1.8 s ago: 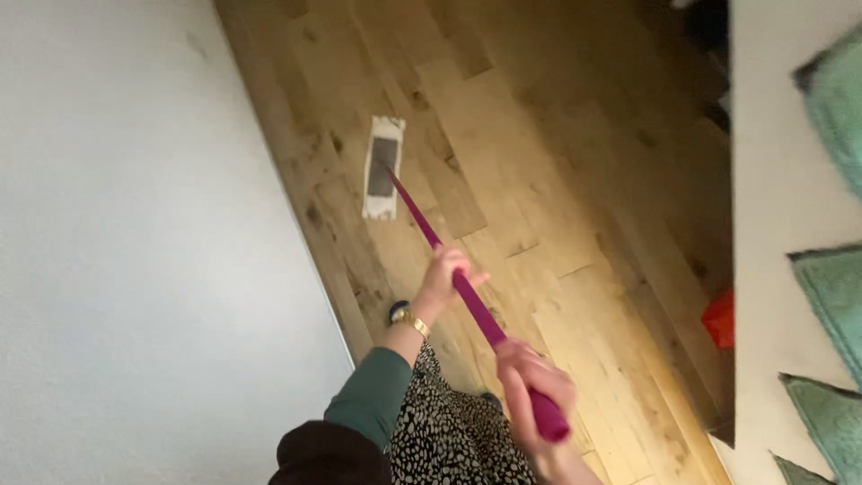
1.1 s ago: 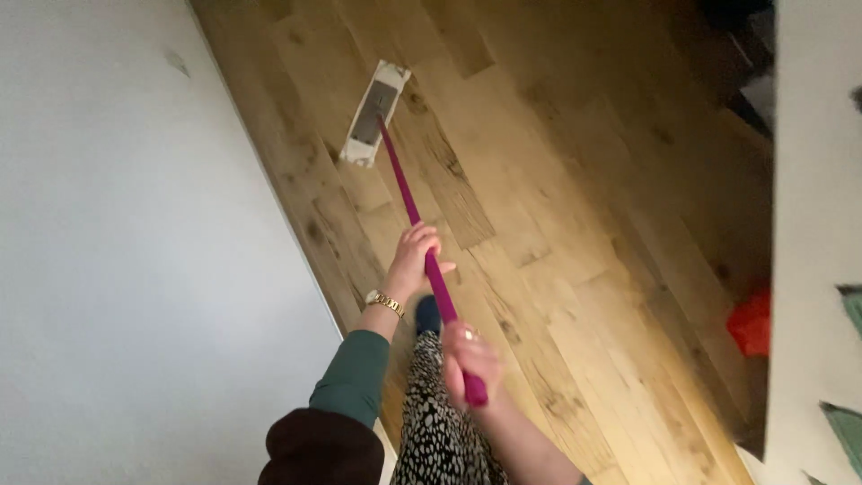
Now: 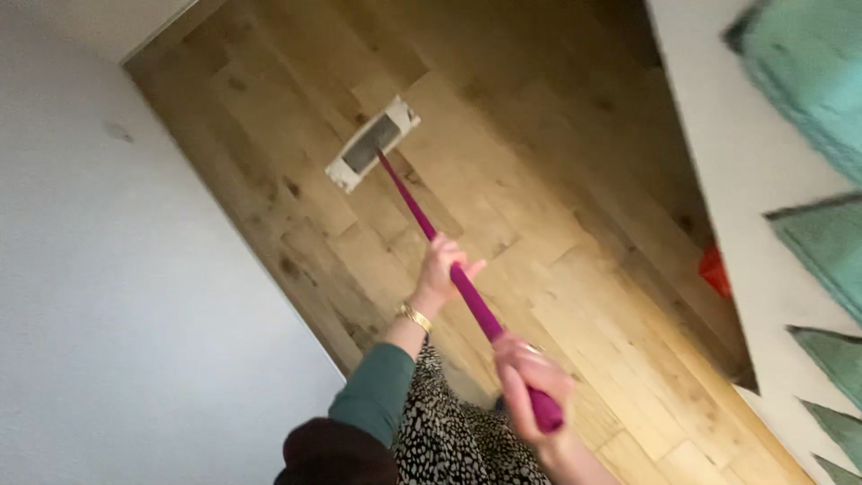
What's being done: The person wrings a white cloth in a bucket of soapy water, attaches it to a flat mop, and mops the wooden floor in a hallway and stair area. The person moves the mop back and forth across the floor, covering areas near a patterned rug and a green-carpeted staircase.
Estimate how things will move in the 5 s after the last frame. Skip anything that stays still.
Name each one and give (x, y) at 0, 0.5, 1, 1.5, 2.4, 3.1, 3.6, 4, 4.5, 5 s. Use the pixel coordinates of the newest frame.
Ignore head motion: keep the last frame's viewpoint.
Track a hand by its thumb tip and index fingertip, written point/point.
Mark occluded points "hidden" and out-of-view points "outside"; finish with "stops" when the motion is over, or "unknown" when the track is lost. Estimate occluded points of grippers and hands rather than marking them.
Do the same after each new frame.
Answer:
flat mop with magenta handle and white cloth: (426, 226) (463, 238) (372, 58) (329, 4) (489, 209) (523, 162) (562, 104) (661, 201) outside (729, 215)
left hand: (483, 261)/(459, 273) (502, 268)/(486, 285) (403, 111)/(401, 104) (354, 42)/(352, 44) (509, 252)/(500, 252) (541, 204)/(527, 185) (576, 171)/(576, 153) (654, 271)/(643, 254) outside/(850, 420) (714, 262)/(704, 270)
right hand: (499, 367)/(492, 392) (543, 395)/(534, 415) (397, 113)/(391, 129) (328, 37)/(331, 54) (557, 357)/(556, 380) (535, 275)/(532, 273) (581, 204)/(577, 202) (803, 365)/(782, 386) outside (859, 342)/(842, 368)

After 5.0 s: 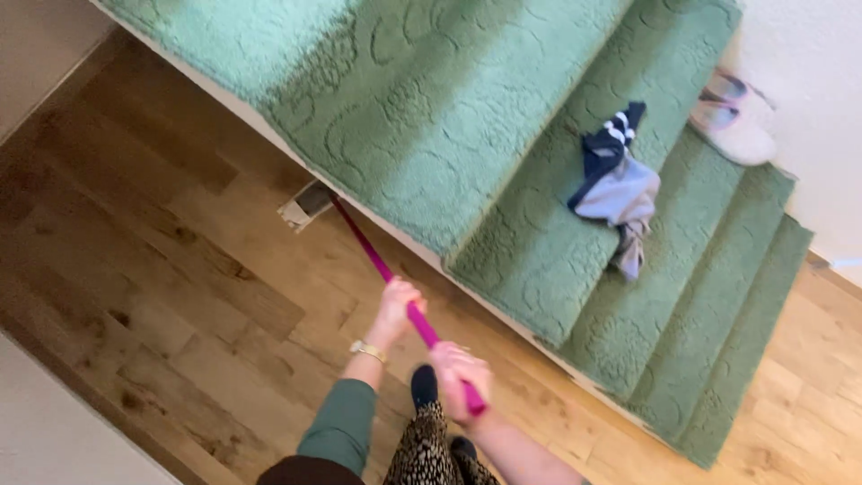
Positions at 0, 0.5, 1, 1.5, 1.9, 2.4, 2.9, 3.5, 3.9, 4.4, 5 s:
flat mop with magenta handle and white cloth: (384, 271) (387, 268) (548, 406) (538, 386) (457, 330) (398, 303) (549, 472) (490, 470) (354, 425) (416, 478) outside
left hand: (425, 299)/(417, 309) (431, 300)/(416, 301) (591, 384)/(571, 405) (584, 378)/(578, 393) (501, 352)/(503, 354) (444, 326)/(432, 320) (579, 451)/(569, 452) (540, 444)/(537, 451) (419, 409)/(404, 412) (461, 451)/(459, 451) outside
right hand: (439, 360)/(438, 382) (443, 365)/(446, 383) outside outside (577, 427)/(581, 462) (490, 418)/(488, 437) outside outside outside outside outside

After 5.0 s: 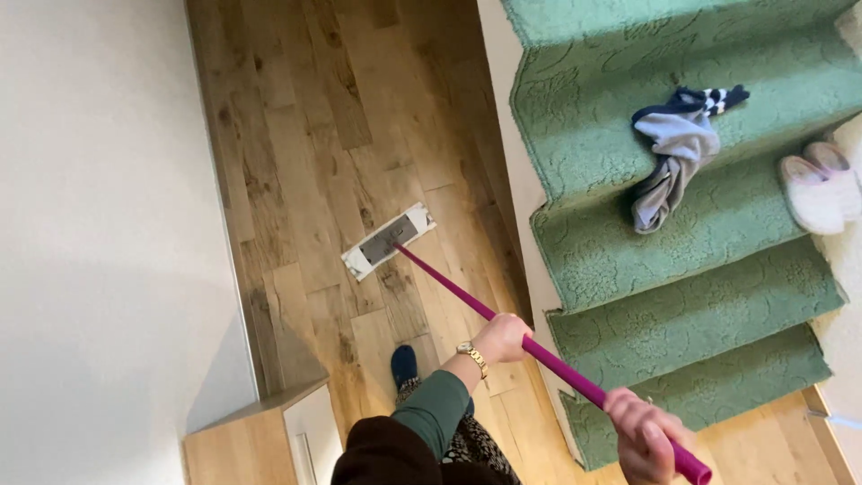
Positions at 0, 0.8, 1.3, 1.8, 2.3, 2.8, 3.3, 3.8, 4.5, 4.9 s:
flat mop with magenta handle and white cloth: (480, 307) (342, 187) (408, 299) (503, 405) (397, 323) (320, 293) (370, 439) outside (365, 312) (442, 414)
left hand: (525, 347)/(520, 351) (381, 243)/(381, 234) (445, 332)/(449, 332) (544, 437)/(542, 441) (441, 351)/(438, 355) (379, 313)/(368, 328) (437, 426)/(424, 444) outside (402, 362)/(397, 338) (481, 445)/(462, 428)
right hand: (647, 425)/(641, 446) (365, 236)/(363, 252) (478, 394)/(474, 415) outside (465, 440)/(468, 453) (354, 401)/(363, 415) outside outside (384, 406)/(379, 409) outside

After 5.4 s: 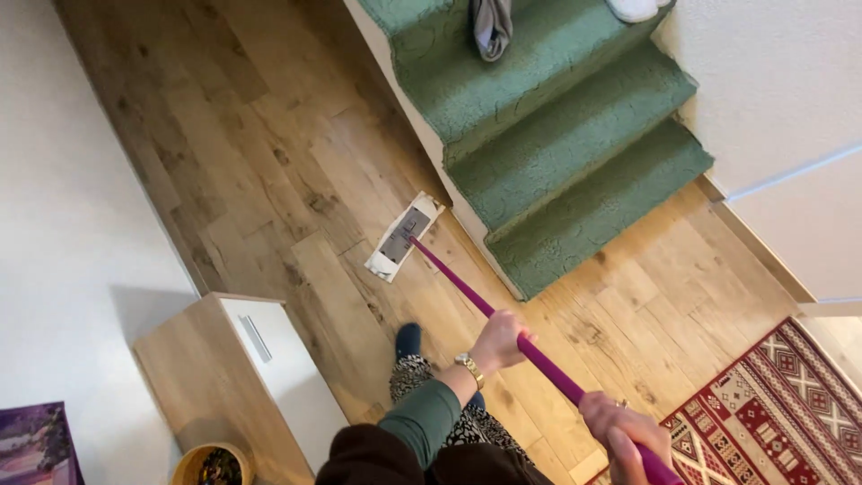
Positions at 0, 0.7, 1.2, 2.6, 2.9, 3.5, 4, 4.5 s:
flat mop with magenta handle and white cloth: (481, 303) (398, 185) (434, 222) (448, 238) (499, 302) outside (522, 363) (488, 348)
left hand: (533, 332)/(515, 349) (422, 242)/(426, 218) (456, 272)/(457, 265) (455, 281)/(459, 270) (506, 333)/(508, 334) outside (541, 389)/(540, 387) (509, 368)/(508, 361)
right hand: (615, 434)/(603, 454) (433, 238)/(425, 246) (487, 286)/(480, 304) (509, 309)/(498, 323) (618, 421)/(602, 437) outside outside (589, 471)/(578, 481)

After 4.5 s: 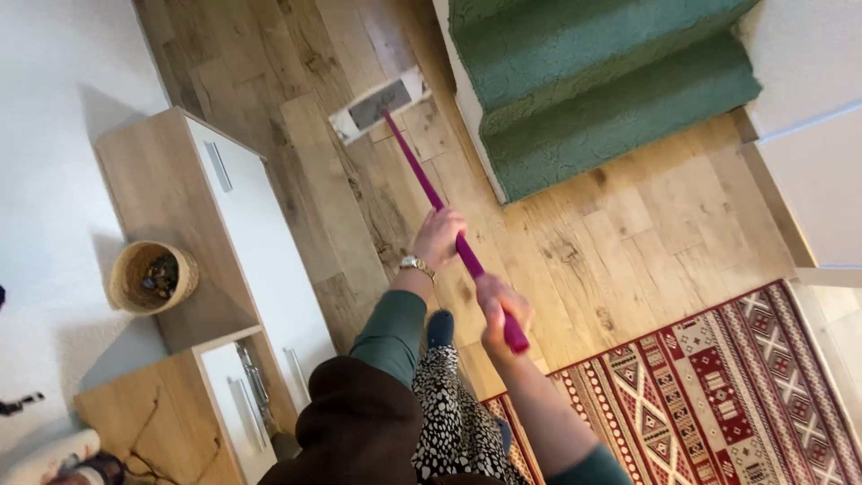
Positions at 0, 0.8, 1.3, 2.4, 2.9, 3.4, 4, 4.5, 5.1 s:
flat mop with magenta handle and white cloth: (434, 198) (562, 443) (425, 279) outside outside outside outside outside outside
left hand: (462, 245)/(462, 237) (608, 484)/(588, 477) (461, 321)/(461, 311) outside outside outside outside outside outside
right hand: (487, 299)/(478, 312) outside (499, 368)/(486, 375) outside outside outside outside outside outside

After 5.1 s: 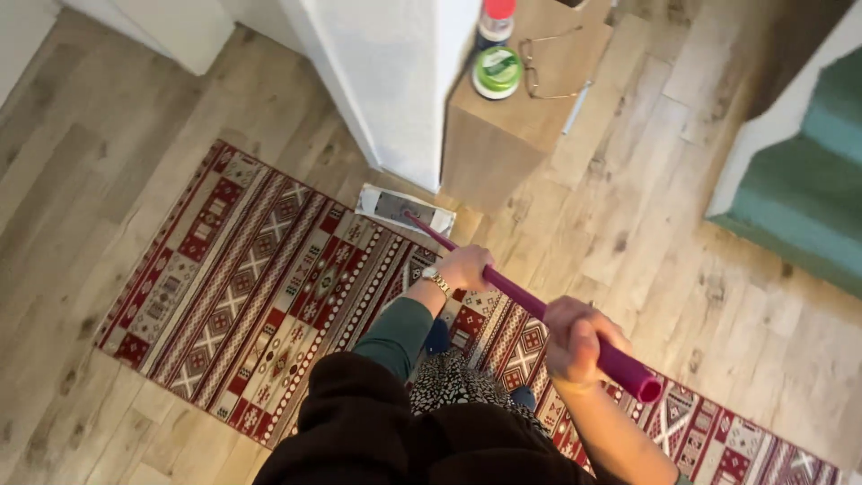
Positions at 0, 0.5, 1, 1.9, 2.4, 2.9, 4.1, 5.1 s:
flat mop with magenta handle and white cloth: (447, 244) (450, 282) (536, 332) (440, 192) (334, 152) (302, 116) (275, 115) (376, 206)
left hand: (495, 288)/(485, 280) (505, 271)/(493, 289) (549, 315)/(552, 323) (473, 189)/(473, 190) (382, 164)/(378, 171) (356, 127)/(353, 134) (355, 140)/(351, 150) (411, 262)/(405, 265)
right hand: (586, 326)/(579, 350) (541, 378)/(558, 392) (654, 477)/(683, 479) (545, 193)/(558, 225) (373, 174)/(391, 191) (336, 109)/(350, 131) (346, 99)/(366, 120) (478, 281)/(481, 308)

